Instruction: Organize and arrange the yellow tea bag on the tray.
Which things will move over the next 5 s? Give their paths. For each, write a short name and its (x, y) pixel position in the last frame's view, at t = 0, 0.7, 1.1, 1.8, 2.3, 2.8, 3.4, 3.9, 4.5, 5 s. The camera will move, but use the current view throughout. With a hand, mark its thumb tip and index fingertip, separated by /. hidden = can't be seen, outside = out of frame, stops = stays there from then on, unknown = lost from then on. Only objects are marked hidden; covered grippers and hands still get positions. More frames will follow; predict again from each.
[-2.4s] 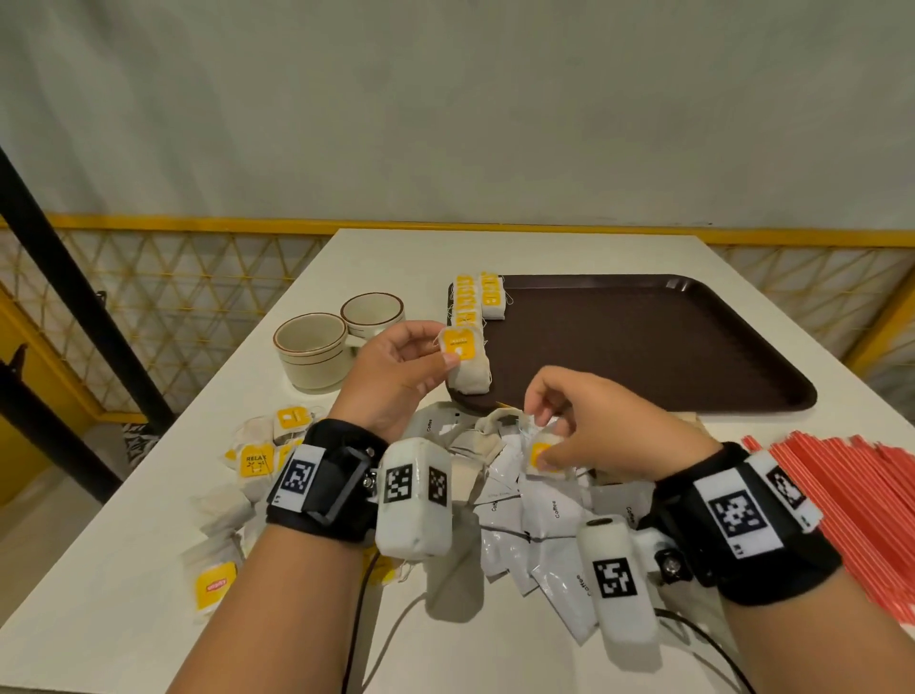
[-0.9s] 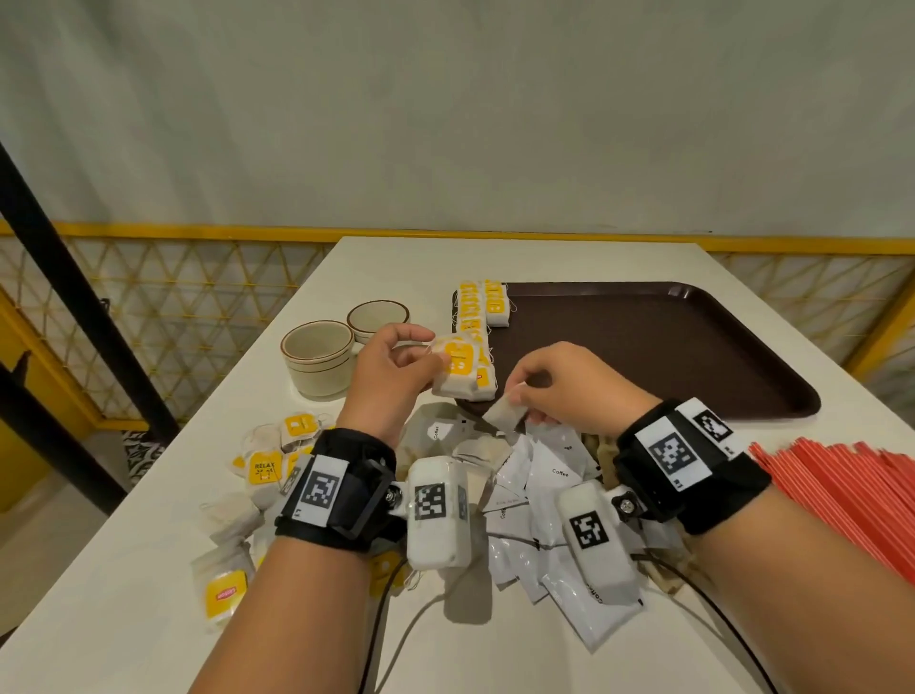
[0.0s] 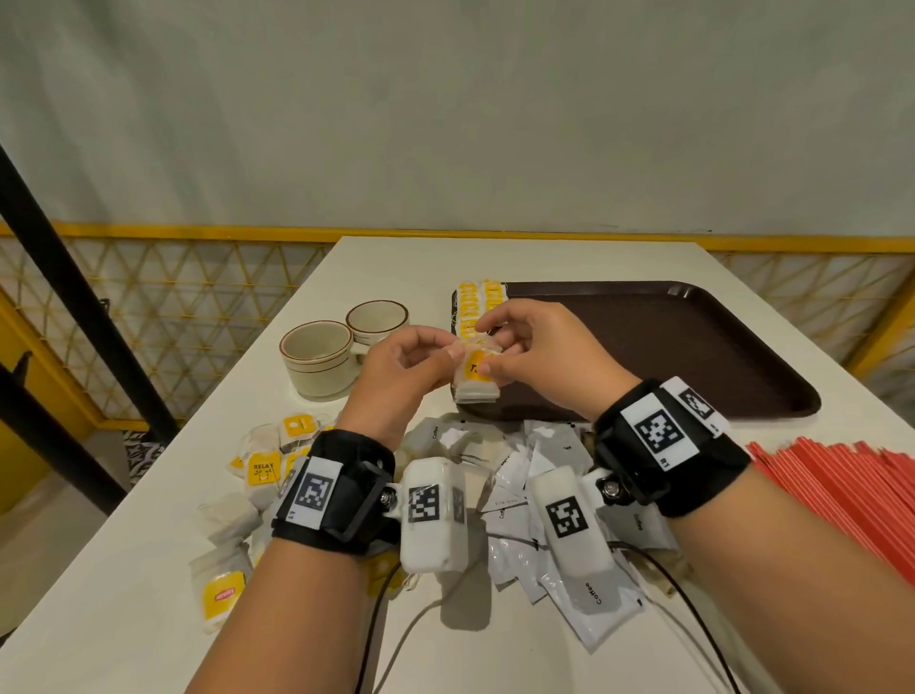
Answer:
stack of yellow-tagged tea bags: (466, 365) (411, 353) (421, 358) (426, 360) (427, 362) (446, 380) (402, 351) (410, 343) (506, 304) (504, 315)
yellow-tagged tea bag: (455, 435) (467, 424) (482, 371) (498, 370) (478, 374) (461, 386) hidden hidden hidden hidden
yellow-tagged tea bag: hidden (468, 500) (468, 500) (468, 500) (468, 500) (468, 500) (464, 501) (463, 461) (538, 329) (512, 337)
left hand: (462, 358)/(457, 345) (405, 346)/(397, 328) (415, 349)/(405, 330) (422, 350)/(412, 332) (422, 352)/(412, 336) (450, 375)/(440, 355) (396, 346)/(388, 329) (400, 336)/(394, 320) (499, 309)/(505, 296) (489, 312)/(499, 304)
right hand: (475, 367)/(473, 331) (469, 439)/(474, 427) (477, 385)/(485, 376) (503, 355)/(481, 344) (489, 364)/(491, 358) (461, 367)/(467, 363) (475, 497)/(455, 455) (460, 454)/(457, 460) (542, 327)/(533, 321) (523, 303)/(525, 304)

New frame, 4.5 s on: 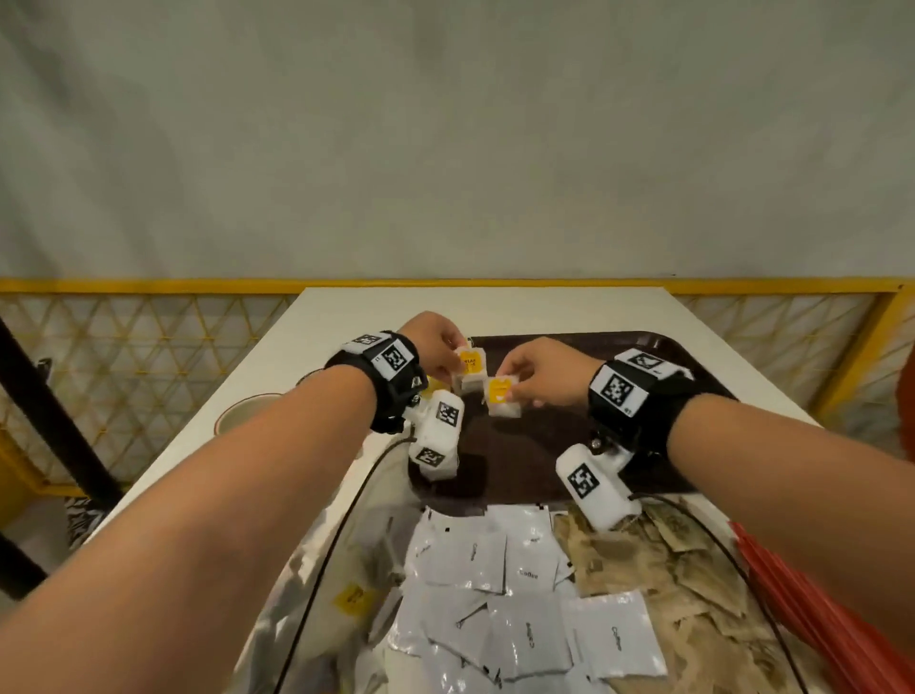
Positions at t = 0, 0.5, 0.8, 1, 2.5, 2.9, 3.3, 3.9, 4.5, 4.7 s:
stack of yellow-tagged tea bags: (469, 368) (469, 376) (468, 377) (463, 379) (475, 391) (471, 388) (463, 392) (464, 381) stops
yellow-tagged tea bag: (502, 396) (475, 404) (475, 405) (474, 406) (481, 418) (481, 418) (481, 418) (475, 409) stops
left hand: (461, 374)/(467, 361) (453, 375)/(463, 366) (453, 366)/(459, 363) (444, 370)/(453, 368) (453, 356)/(453, 356) (457, 370)/(454, 370) (455, 369)/(449, 373) (460, 384)/(448, 384) (435, 347)/(451, 346) (428, 370)/(429, 354)
right hand: (506, 394)/(498, 386) (487, 365)/(489, 367) (480, 385)/(478, 375) (471, 380)/(473, 371) (490, 397)/(486, 378) (485, 391)/(481, 374) (474, 395)/(476, 373) (483, 418)/(485, 393) (487, 402)/(487, 395) (494, 403)/(477, 391)

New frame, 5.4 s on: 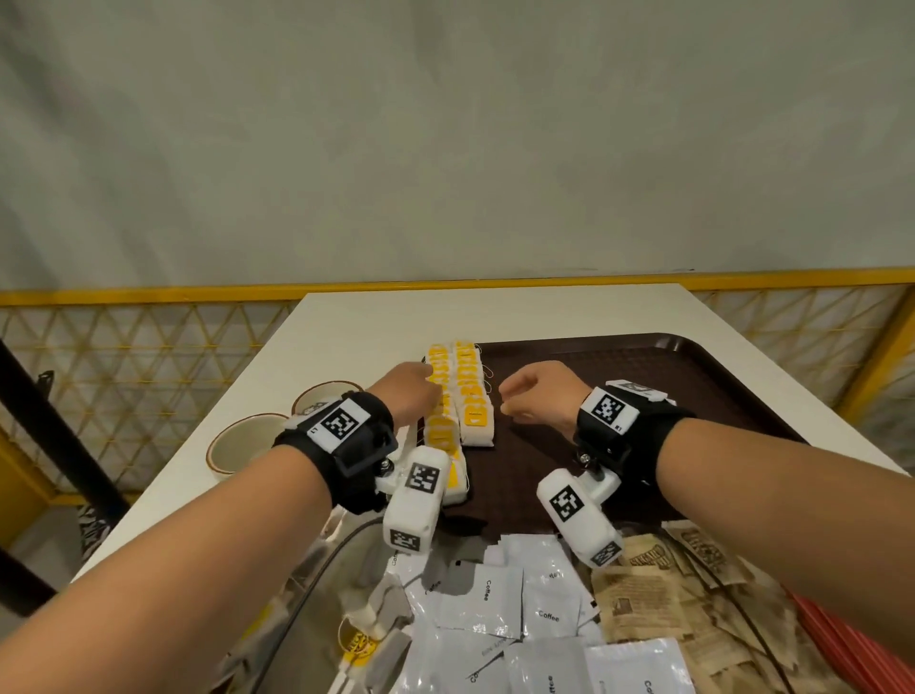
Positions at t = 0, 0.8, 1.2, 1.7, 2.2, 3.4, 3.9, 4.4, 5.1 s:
yellow-tagged tea bag: hidden hidden hidden hidden hidden (274, 546) (434, 460) (439, 471) (467, 520)
yellow-tagged tea bag: hidden hidden hidden hidden hidden (354, 611) (468, 494) (534, 489) (508, 496)
left hand: (433, 394)/(437, 378) (456, 380)/(440, 394) (458, 384)/(441, 395) (426, 380)/(439, 366) (436, 408)/(435, 382) (280, 546)/(266, 540) (423, 454)/(416, 440) (427, 470)/(419, 448) (478, 476)/(488, 517)
right hand: (503, 413)/(498, 399) (480, 446)/(490, 426) (480, 446)/(490, 426) (489, 426)/(495, 419) (479, 423)/(477, 416) (354, 610)/(357, 602) (483, 489)/(435, 469) (509, 477)/(497, 464) (493, 496)/(487, 447)

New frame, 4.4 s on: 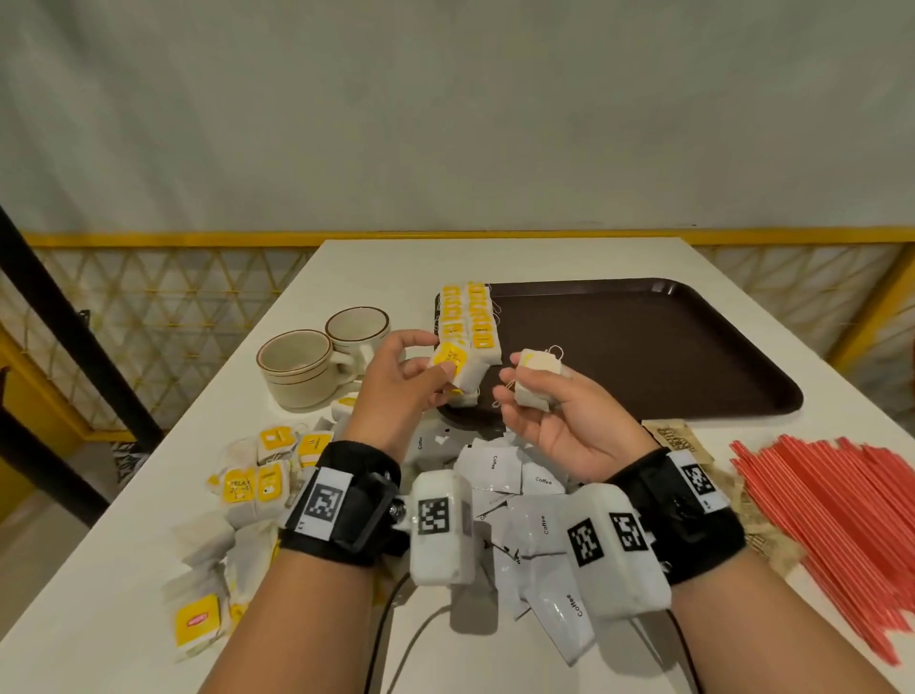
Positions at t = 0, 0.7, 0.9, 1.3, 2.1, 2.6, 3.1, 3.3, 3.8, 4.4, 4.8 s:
yellow-tagged tea bag: (457, 366) (480, 403) (480, 406) (487, 396) (468, 393) (467, 348) (491, 345) (486, 345) (491, 353) stops
yellow-tagged tea bag: (536, 378) (515, 385) (503, 395) (522, 389) (487, 393) (527, 364) (500, 372) (492, 370) (493, 374) stops
left hand: (447, 366)/(441, 346) (490, 369)/(497, 401) (484, 365)/(493, 399) (481, 397)/(483, 393) (489, 382)/(492, 369) (466, 347)/(463, 330) (481, 344)/(495, 343) (482, 338)/(490, 334) (482, 351)/(481, 349) (477, 347)/(475, 348) (480, 345)/(463, 358)
right hand: (515, 368)/(506, 359) (502, 383)/(498, 347) (498, 381)/(485, 355) (521, 375)/(508, 344) (490, 401)/(492, 370) (531, 355)/(531, 340) (509, 367)/(498, 353) (500, 371)/(493, 355) (508, 374)/(502, 361) (511, 365)/(510, 355) (489, 385)/(505, 371)

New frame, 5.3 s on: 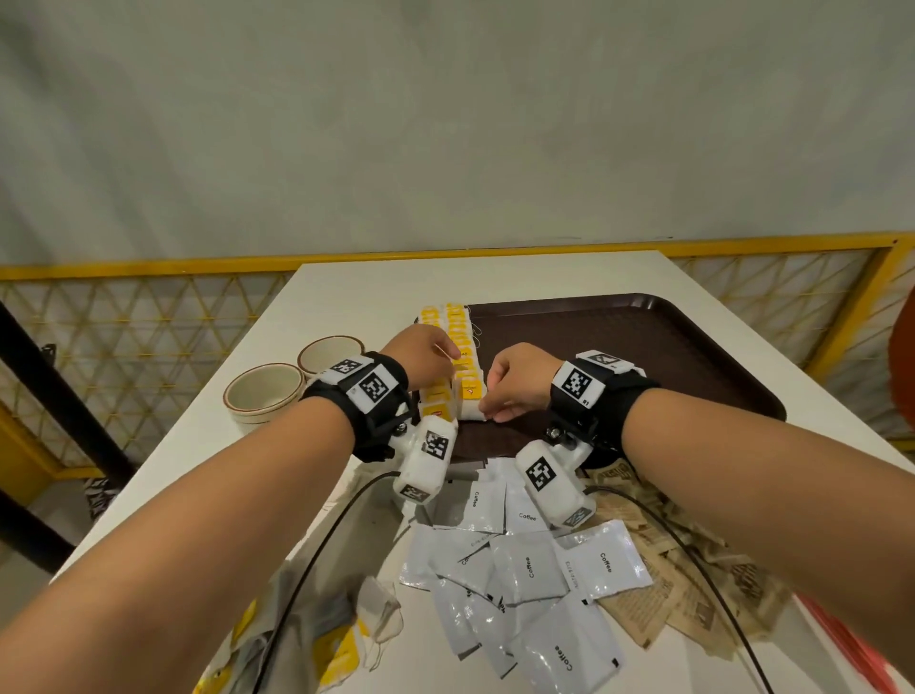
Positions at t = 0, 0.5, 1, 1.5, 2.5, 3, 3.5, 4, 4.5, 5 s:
yellow-tagged tea bag: hidden (337, 653) (337, 653) (337, 653) (337, 653) (337, 653) (342, 623) (430, 457) (456, 453) (445, 417)
yellow-tagged tea bag: hidden (374, 601) (374, 601) (374, 601) (374, 601) (374, 601) (381, 554) (484, 445) (514, 434) (497, 407)
left hand: (448, 365)/(460, 363) (436, 412)/(426, 393) (433, 398)/(424, 387) (426, 387)/(426, 388) (424, 403)/(419, 399) (335, 490)/(341, 484) (342, 583)/(336, 573) (416, 449)/(435, 418) (465, 451)/(468, 427) (448, 408)/(437, 403)
right hand: (485, 410)/(492, 396) (489, 401)/(479, 388) (476, 403)/(478, 385) (478, 414)/(478, 394) (485, 394)/(472, 392) (399, 495)/(383, 485) (373, 571)/(384, 539) (461, 412)/(445, 432) (500, 438)/(495, 403) (497, 394)/(498, 389)

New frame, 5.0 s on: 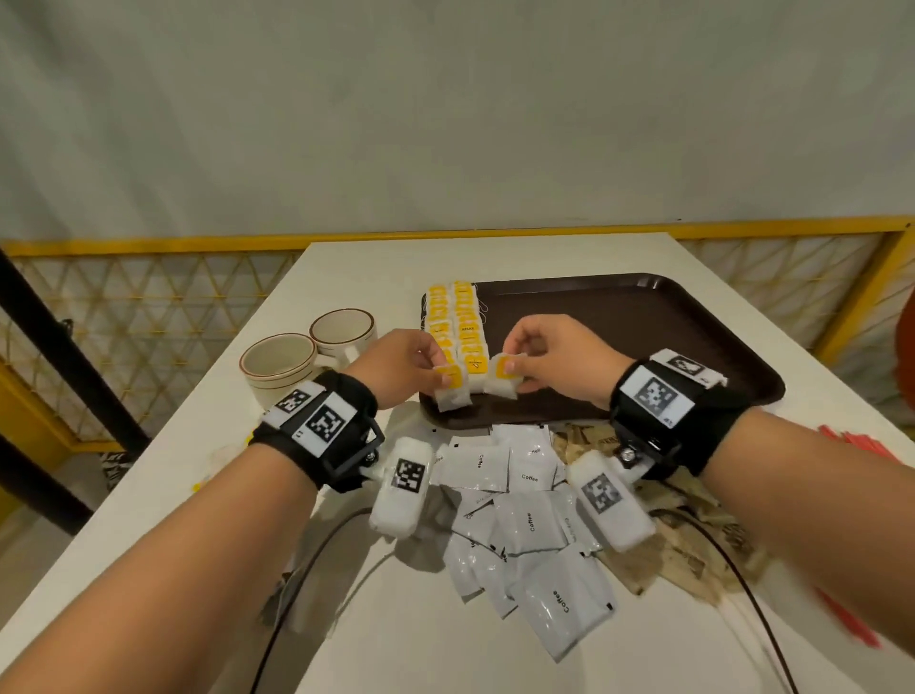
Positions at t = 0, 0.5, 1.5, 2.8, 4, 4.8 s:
yellow-tagged tea bag: (502, 375) (484, 386) (482, 383) (473, 369) hidden hidden
yellow-tagged tea bag: hidden hidden hidden (307, 445) (485, 393) (481, 394)
left hand: (455, 377)/(444, 372) (446, 379)/(439, 362) (444, 374)/(450, 361) (315, 459)/(318, 431) (465, 381)/(466, 369) (445, 382)/(443, 372)
right hand: (502, 363)/(503, 359) (485, 365)/(484, 348) (477, 388)/(460, 393) (400, 422)/(379, 433) (479, 390)/(481, 385) (494, 403)/(478, 410)

